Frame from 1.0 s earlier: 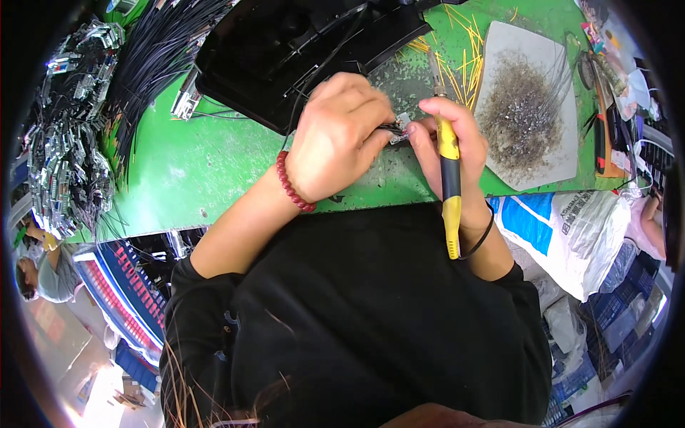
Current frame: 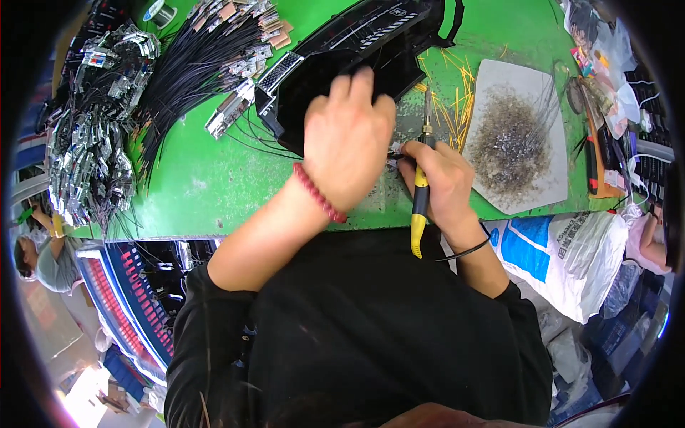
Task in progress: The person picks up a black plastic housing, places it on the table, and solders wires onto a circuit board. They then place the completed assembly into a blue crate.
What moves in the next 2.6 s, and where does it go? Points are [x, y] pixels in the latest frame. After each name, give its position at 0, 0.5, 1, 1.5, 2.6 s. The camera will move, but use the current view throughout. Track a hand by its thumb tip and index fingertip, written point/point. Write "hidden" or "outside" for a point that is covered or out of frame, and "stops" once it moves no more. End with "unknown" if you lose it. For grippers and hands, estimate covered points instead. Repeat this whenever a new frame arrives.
yellow and black soldering iron: [423, 177] [425, 180] [430, 181] [470, 192] [454, 183]
left hand: [380, 122]/[378, 109] [381, 103]/[405, 80] [396, 152]/[409, 141] [393, 150]/[398, 146] [395, 155]/[392, 152]
right hand: [408, 163]/[409, 151] [410, 162]/[410, 150] [413, 158]/[415, 145] [434, 162]/[455, 143] [411, 156]/[430, 130]

